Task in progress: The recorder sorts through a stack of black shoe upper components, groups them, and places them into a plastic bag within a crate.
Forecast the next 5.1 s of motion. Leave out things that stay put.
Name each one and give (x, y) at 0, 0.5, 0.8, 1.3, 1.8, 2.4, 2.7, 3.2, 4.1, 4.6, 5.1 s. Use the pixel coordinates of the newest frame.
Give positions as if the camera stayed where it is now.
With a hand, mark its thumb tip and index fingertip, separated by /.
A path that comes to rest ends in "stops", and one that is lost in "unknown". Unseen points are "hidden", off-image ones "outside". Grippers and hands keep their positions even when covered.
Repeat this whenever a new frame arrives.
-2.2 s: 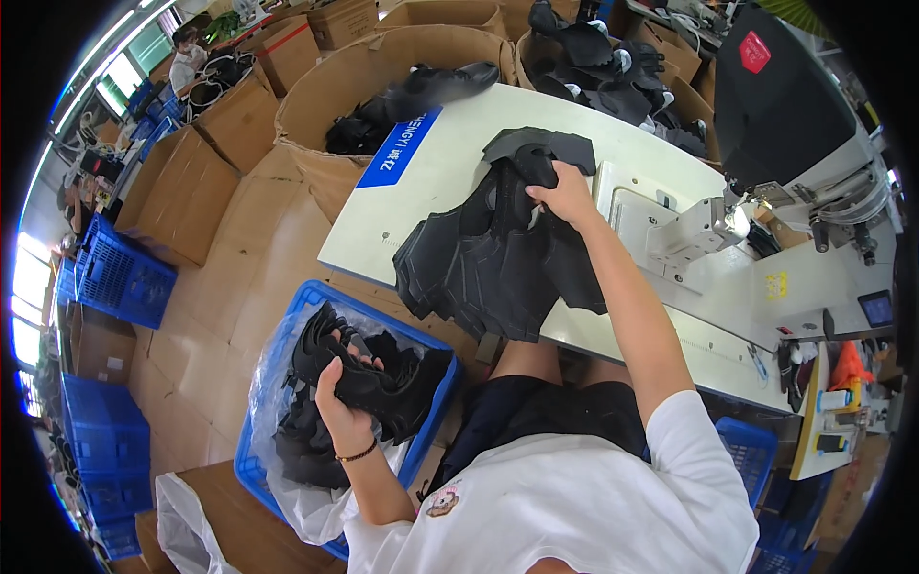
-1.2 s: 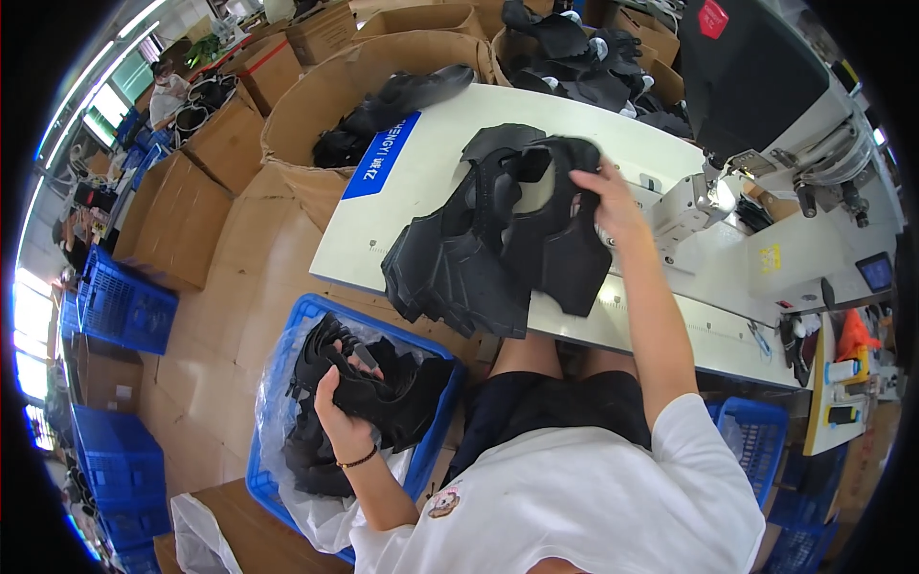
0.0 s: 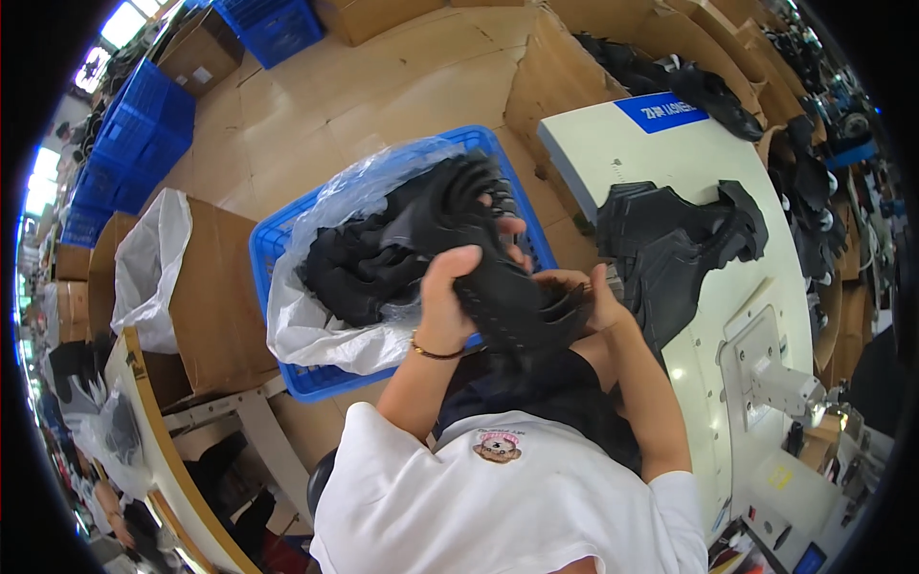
bundle of black shoe uppers: (481, 265) (391, 262) (408, 265) (425, 264) (413, 258) stops
small stack of black shoe uppers: (524, 301) (431, 238) (431, 246) (448, 245) (436, 243) stops
clear plastic bag: (376, 230) (376, 230) (376, 230) (376, 230) (376, 230) (376, 230) (376, 230) (376, 230) (410, 246) (409, 250) (404, 253)
white plastic bag: (333, 342) (333, 342) (333, 342) (333, 342) (438, 333) (457, 321) (417, 348) (377, 347) (367, 327) (354, 325) (354, 325)
left hand: (468, 252)/(485, 201) (365, 252)/(368, 240) (369, 265)/(384, 274) (428, 295)/(392, 299) (448, 349)/(431, 338) (468, 293)/(469, 287) (413, 353)/(411, 349) (415, 343)/(417, 321) (404, 345)/(400, 332) (385, 341)/(384, 340) (395, 350)/(388, 349)
right hand: (606, 269)/(525, 275) (527, 221)/(523, 214) (524, 305)/(532, 269) (522, 345)/(522, 326) (542, 353)/(543, 332) (591, 336)/(590, 324) (474, 304)/(469, 298) (432, 311)/(411, 295) (449, 332)/(441, 321) (474, 307)/(509, 304) (385, 293)/(357, 285)

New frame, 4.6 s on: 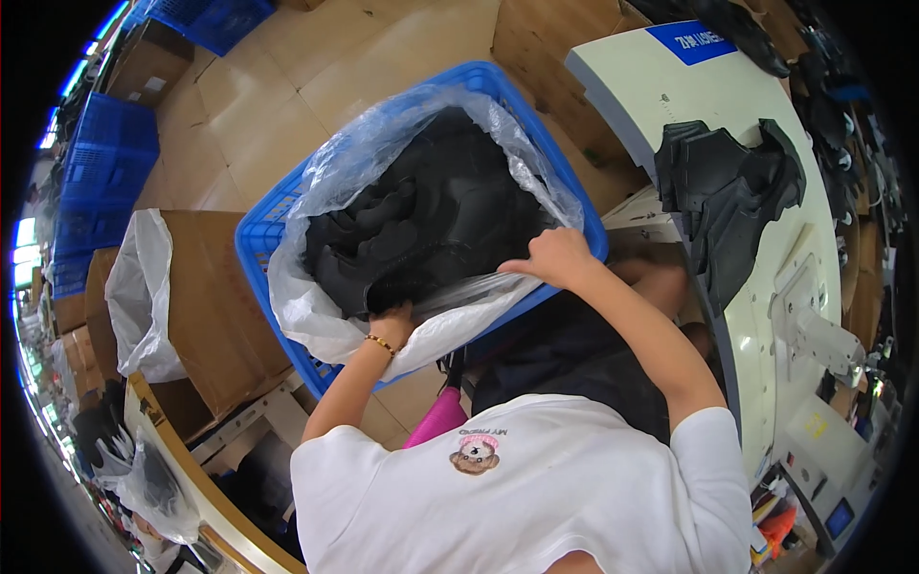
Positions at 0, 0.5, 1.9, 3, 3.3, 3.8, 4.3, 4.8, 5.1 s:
large stack of black shoe uppers: (728, 194) (728, 194) (728, 194) (739, 191) (762, 214) (748, 226) (748, 258) (743, 268) (746, 280)
left hand: (410, 317)/(409, 314) (427, 331)/(418, 330) (300, 286)/(281, 273) (747, 173)/(737, 148) (746, 207)/(759, 191) (799, 221)/(755, 201) (783, 258)/(762, 242) (787, 271)/(758, 248) (765, 242)/(767, 256)
right hand: (512, 271)/(549, 262) (405, 268)/(371, 266) (488, 313)/(475, 304) (748, 225)/(756, 217) (800, 232)/(784, 216) (772, 228)/(758, 209) (778, 266)/(749, 244) (800, 282)/(778, 255) (765, 272)/(793, 221)

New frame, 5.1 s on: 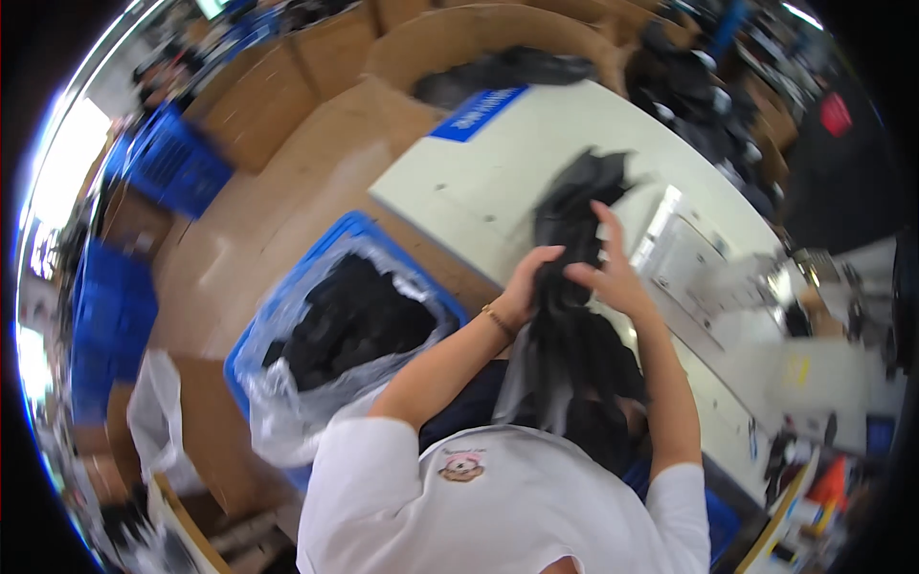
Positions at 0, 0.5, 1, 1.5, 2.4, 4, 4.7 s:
large stack of black shoe uppers: (567, 287) (550, 299) (555, 305) (552, 304) (555, 298) (561, 291) (568, 294)
left hand: (559, 245)/(582, 254) (549, 270)/(595, 292) (552, 275)/(582, 273) (544, 270)/(568, 277) (546, 275)/(574, 282) (551, 276)/(584, 283) (556, 283)/(585, 287)
right hand: (571, 270)/(599, 206) (547, 290)/(592, 203) (591, 295)/(596, 268) (584, 304)/(595, 280) (582, 298)/(592, 285) (575, 288)/(584, 274) (591, 291)/(583, 277)

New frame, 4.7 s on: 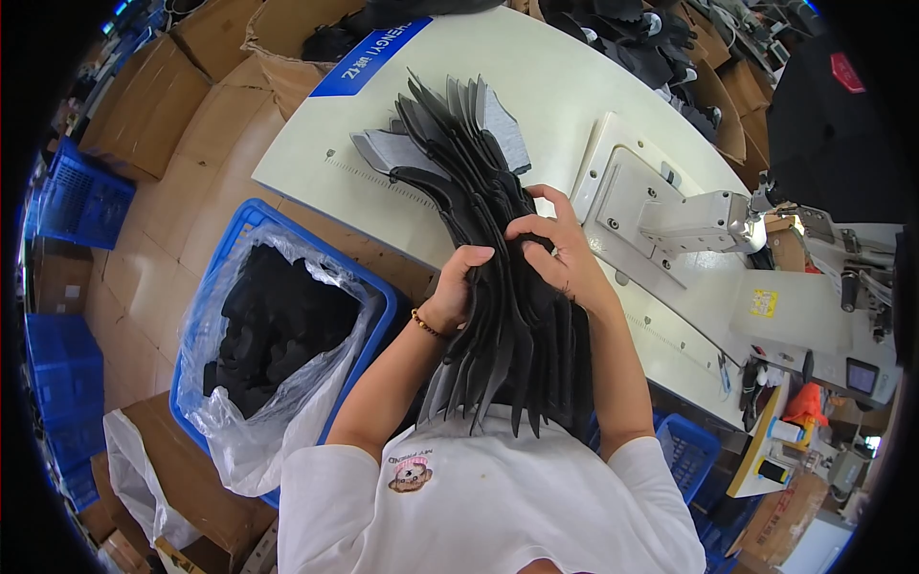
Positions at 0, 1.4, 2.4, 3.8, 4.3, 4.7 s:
large stack of black shoe uppers: (500, 251) (499, 246) (506, 248) (511, 254) (521, 250) (453, 269)
left hand: (484, 247)/(520, 244) (463, 258)/(494, 239) (495, 251)/(520, 241) unknown
right hand: (529, 251)/(517, 234) (533, 251)/(536, 232) (534, 253)/(537, 234) (531, 254)/(533, 235) (544, 234)/(549, 191) (554, 243)/(504, 198)

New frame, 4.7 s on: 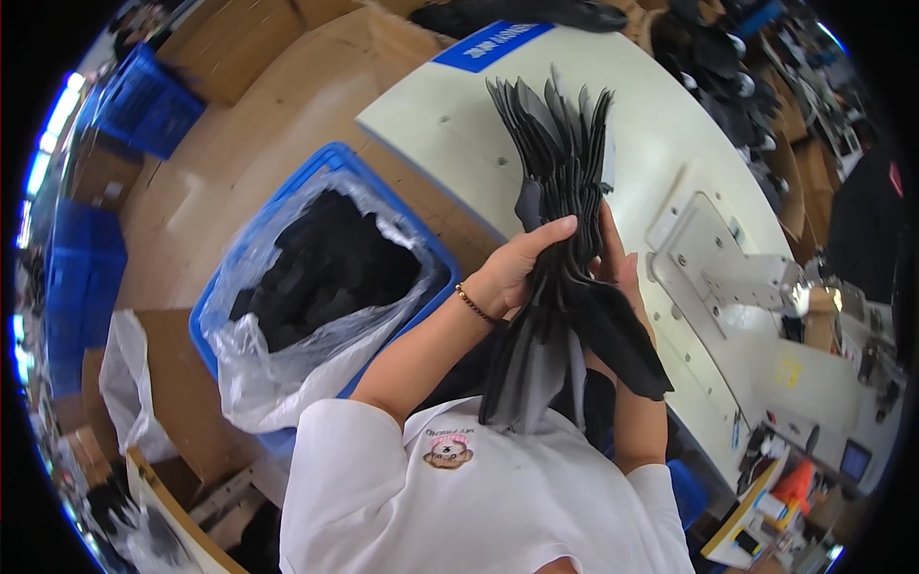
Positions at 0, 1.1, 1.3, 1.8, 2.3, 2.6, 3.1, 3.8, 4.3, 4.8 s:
large stack of black shoe uppers: (563, 251) (295, 268) (272, 287) (272, 287) (272, 287) (272, 287) (272, 287) (272, 287) hidden hidden
clear plastic bag: (319, 287) (315, 283) (315, 288) (297, 289) (296, 283) (289, 282) (324, 297) (230, 274) (224, 329) (286, 296)
left hand: (569, 220)/(588, 231) (333, 301)/(331, 320) (311, 365)/(301, 359) (214, 354)/(205, 355) (169, 335)/(165, 325) (147, 387)/(147, 366) (275, 422)/(266, 427) (77, 407)/(85, 417) (51, 399)/(67, 404) (323, 357)/(302, 358)
right hand: (644, 257)/(598, 208) (428, 260)/(412, 235) (415, 231)/(410, 219) (433, 254)/(446, 266) (399, 252)/(392, 238) (405, 188)/(415, 195) (427, 395)/(428, 359) (191, 156)/(193, 150) (132, 268)/(140, 281) (203, 252)/(206, 244)

